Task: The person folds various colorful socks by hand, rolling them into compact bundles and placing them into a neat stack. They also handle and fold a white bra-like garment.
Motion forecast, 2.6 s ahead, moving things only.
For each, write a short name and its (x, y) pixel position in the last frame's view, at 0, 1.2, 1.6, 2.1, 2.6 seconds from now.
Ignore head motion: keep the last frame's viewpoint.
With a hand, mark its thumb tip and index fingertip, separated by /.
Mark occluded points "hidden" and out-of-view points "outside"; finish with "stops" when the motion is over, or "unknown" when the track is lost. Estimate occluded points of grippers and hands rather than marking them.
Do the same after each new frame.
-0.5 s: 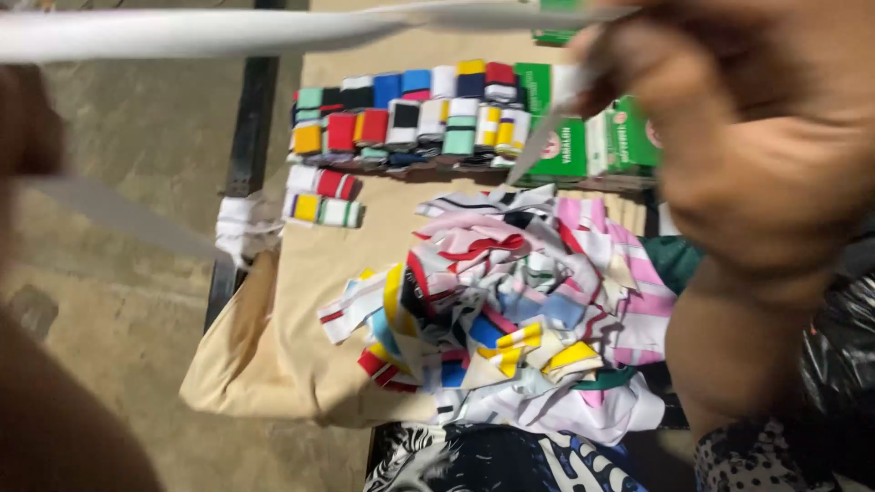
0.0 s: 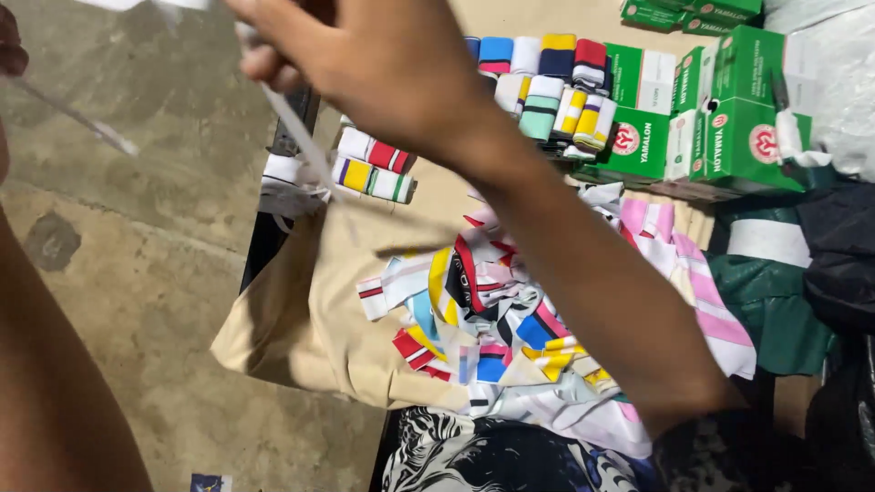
white fabric strip: (171, 5) hidden (316, 186) (316, 186) hidden
right hand: outside/(266, 41) (442, 180)/(423, 181) (558, 282)/(543, 269) (592, 273)/(582, 264) (596, 267)/(586, 260)

